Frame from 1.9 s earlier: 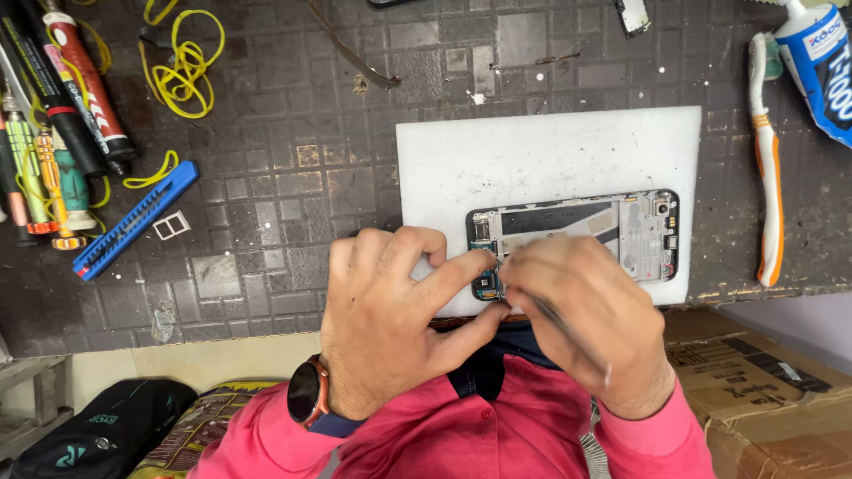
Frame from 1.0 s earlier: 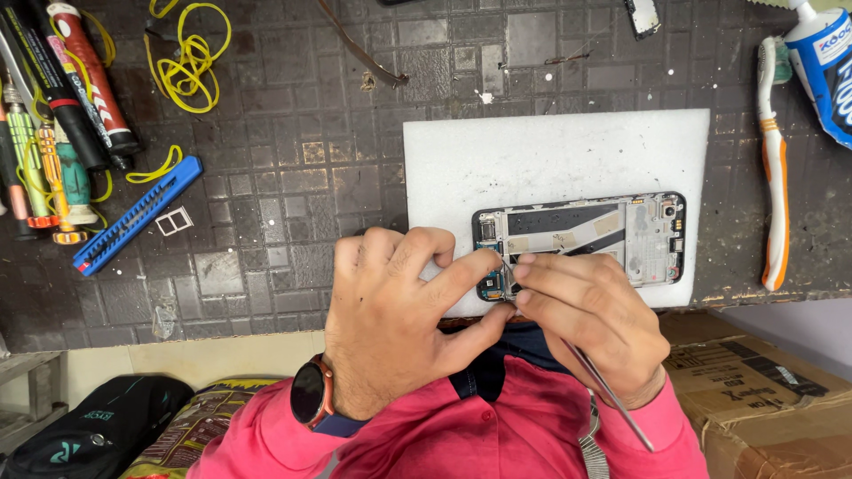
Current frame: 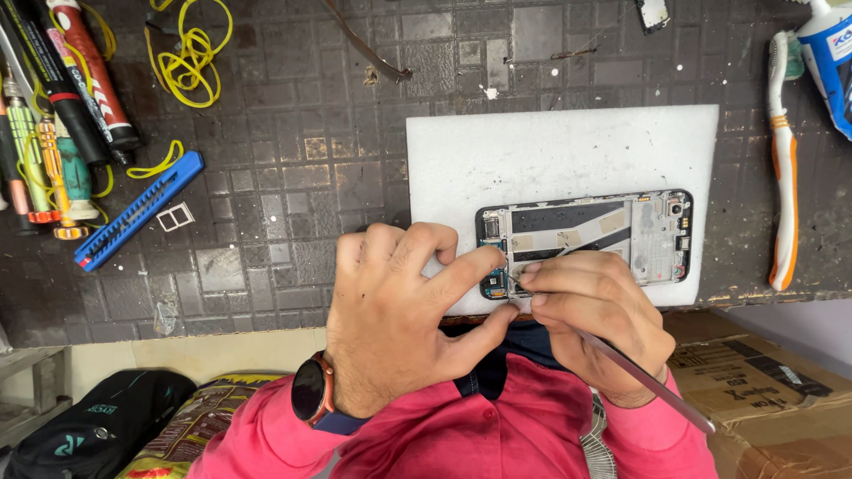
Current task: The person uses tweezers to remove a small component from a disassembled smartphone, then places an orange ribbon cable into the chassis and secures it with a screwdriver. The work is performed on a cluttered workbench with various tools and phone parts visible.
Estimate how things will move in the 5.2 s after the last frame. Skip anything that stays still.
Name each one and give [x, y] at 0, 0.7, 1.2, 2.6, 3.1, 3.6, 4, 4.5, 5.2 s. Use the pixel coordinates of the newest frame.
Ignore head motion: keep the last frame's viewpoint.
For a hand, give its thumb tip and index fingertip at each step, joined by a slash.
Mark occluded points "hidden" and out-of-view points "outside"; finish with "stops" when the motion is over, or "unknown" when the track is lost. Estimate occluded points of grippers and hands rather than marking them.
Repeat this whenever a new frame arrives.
metal tweezers: [615, 357] [631, 354] [637, 344] [629, 341] [622, 347] [645, 341] [623, 322] [621, 318] [600, 263]
left hand: [507, 310]/[496, 258] [505, 314]/[506, 274] [506, 312]/[507, 269] [512, 315]/[503, 270] [513, 313]/[507, 271] [516, 322]/[506, 272] [515, 324]/[503, 270] stops
right hand: [521, 296]/[543, 295] [531, 296]/[553, 296] [525, 311]/[559, 294] [516, 304]/[547, 292] [514, 305]/[541, 294] [537, 292]/[557, 289] [527, 290]/[547, 274] [522, 284]/[541, 271] [520, 275]/[535, 262]

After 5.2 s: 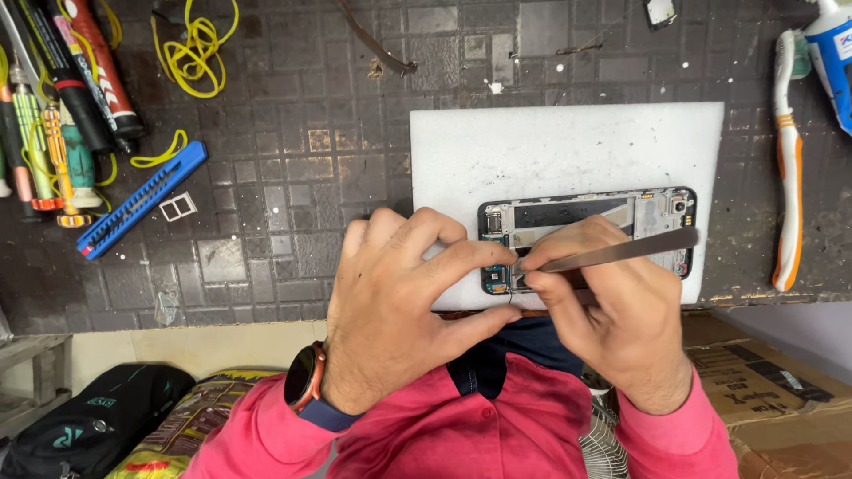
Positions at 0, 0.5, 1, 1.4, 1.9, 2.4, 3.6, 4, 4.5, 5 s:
metal tweezers: [606, 255] [604, 266] [608, 264] [603, 279] [607, 272] [637, 258] [611, 400] [671, 433] [660, 365] [811, 386]
left hand: [517, 315]/[504, 261] [517, 313]/[505, 262] [516, 316]/[505, 263] [516, 317]/[506, 262] [516, 317]/[506, 261] [523, 322]/[507, 262] [517, 292]/[508, 259] stops
right hand: [525, 267]/[540, 254] [523, 272]/[537, 259] [524, 278]/[537, 266] [525, 281]/[534, 269] [522, 285]/[536, 273] [549, 275]/[556, 270] [549, 349]/[563, 340] [624, 340]/[640, 334] [635, 290]/[652, 298] [754, 356]/[749, 331]

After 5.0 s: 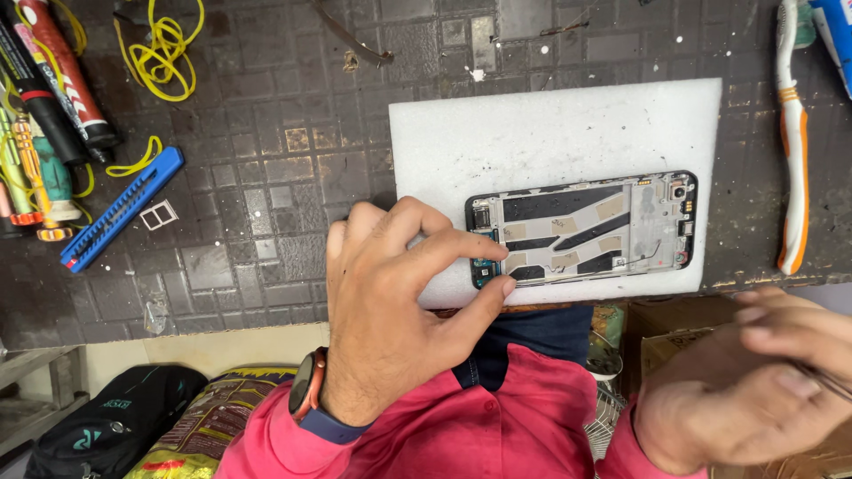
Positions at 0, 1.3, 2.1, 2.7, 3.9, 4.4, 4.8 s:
metal tweezers: [819, 377] [651, 310] [663, 316] [669, 336] [700, 349] [691, 334] [694, 333]
left hand: [504, 286]/[493, 258] [504, 284]/[493, 258] [509, 287]/[491, 258] [521, 284]/[492, 256] [543, 276]/[499, 256] [557, 277]/[496, 264] [556, 278]/[497, 267]
right hand: [757, 346]/[753, 319] [552, 288]/[569, 278] [567, 286]/[577, 281] [567, 287]/[584, 282] [601, 316]/[621, 298] [600, 301]/[614, 289] [598, 295]/[615, 284]

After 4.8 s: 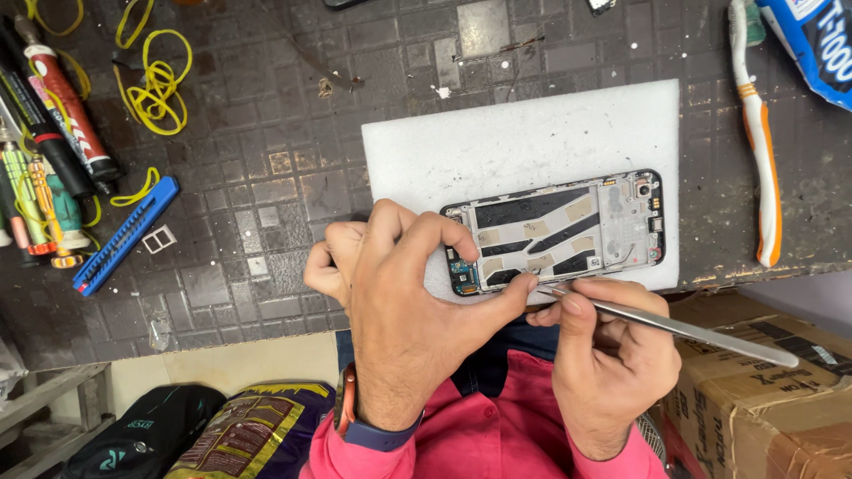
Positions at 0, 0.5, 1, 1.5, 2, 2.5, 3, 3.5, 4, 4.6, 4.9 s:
metal tweezers: [668, 325] [687, 328] [711, 318] [732, 312] [741, 298] [754, 307] [766, 299] [761, 296] [764, 282] [764, 281] [778, 311]
left hand: [527, 278]/[466, 270] [526, 277]/[466, 268] [526, 278]/[466, 270] [519, 279]/[464, 263] [586, 277]/[572, 215] [588, 264]/[565, 205] [593, 267]/[562, 204] [597, 262]/[566, 204] [595, 262]/[571, 200] [592, 269]/[568, 203] [579, 273]/[561, 209]
right hand: [575, 293]/[591, 281] [583, 287]/[599, 281] [602, 281]/[624, 279] [616, 276]/[638, 275] [624, 273]/[635, 271] [635, 269]/[643, 271] [656, 269]/[652, 272] [646, 266]/[646, 268] [650, 260]/[653, 264] [666, 267]/[654, 269] [700, 302]/[682, 266]

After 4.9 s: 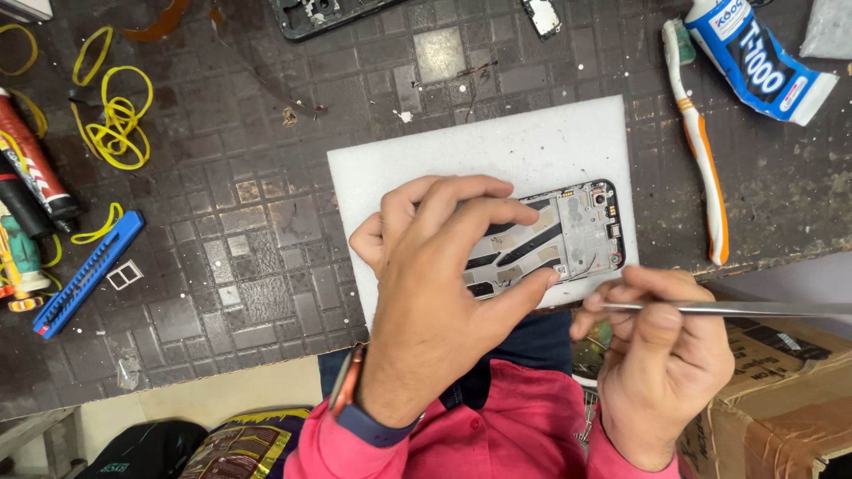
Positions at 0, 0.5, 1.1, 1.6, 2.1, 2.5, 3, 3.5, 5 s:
metal tweezers: [732, 309] [680, 312] [673, 308] [685, 297] [687, 301] [682, 309] [653, 317] [653, 329] [644, 326]
left hand: [547, 283]/[526, 222] [509, 296]/[478, 206] [510, 296]/[482, 209] [511, 313]/[486, 215] [503, 323]/[486, 213] [504, 326]/[485, 215] [503, 328]/[485, 213] [501, 327]/[486, 214] [504, 324]/[486, 206]
right hand: [662, 304]/[645, 270] [597, 295]/[609, 285] [593, 289]/[602, 286] [600, 282]/[608, 280] [601, 281]/[611, 281] [590, 292]/[602, 293] [565, 298]/[580, 292] [561, 299]/[577, 295] [550, 298]/[565, 295]

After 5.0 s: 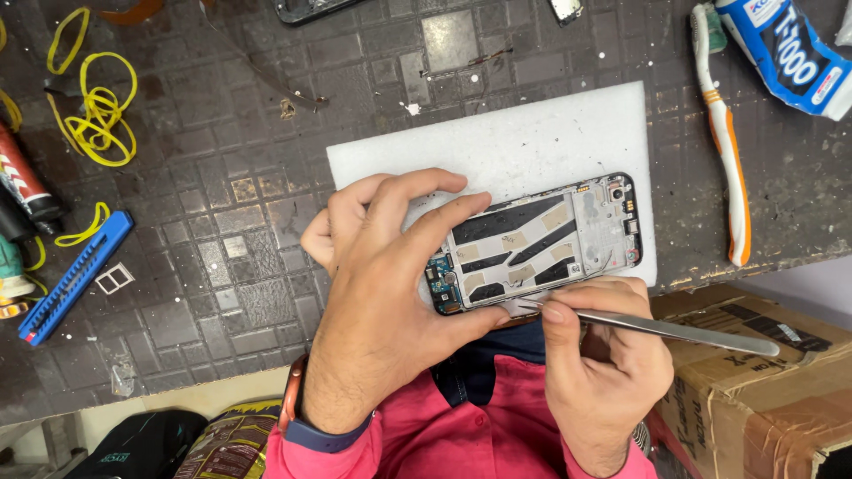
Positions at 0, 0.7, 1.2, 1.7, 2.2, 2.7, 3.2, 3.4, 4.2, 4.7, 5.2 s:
metal tweezers: [647, 326] [694, 334] [779, 365] outside outside outside outside outside [831, 111] [777, 115] [790, 91]
open smartphone chassis: [531, 245] [529, 246] [530, 256] [537, 263] [531, 259] stops
left hand: [504, 325]/[485, 205] [495, 323]/[482, 207] [485, 324]/[480, 217] [496, 337]/[481, 218] [446, 312]/[401, 283] outside/[535, 464] [569, 470]/[538, 462] [557, 460]/[527, 458] [370, 275]/[360, 311] [391, 270]/[379, 310] [403, 274]/[392, 314]
right hand: [550, 297]/[566, 295] [607, 324]/[598, 319] [723, 341]/[691, 326] [818, 344]/[755, 341] outside outside outside outside [814, 155]/[828, 148] outside/[825, 156] [731, 208]/[754, 181]

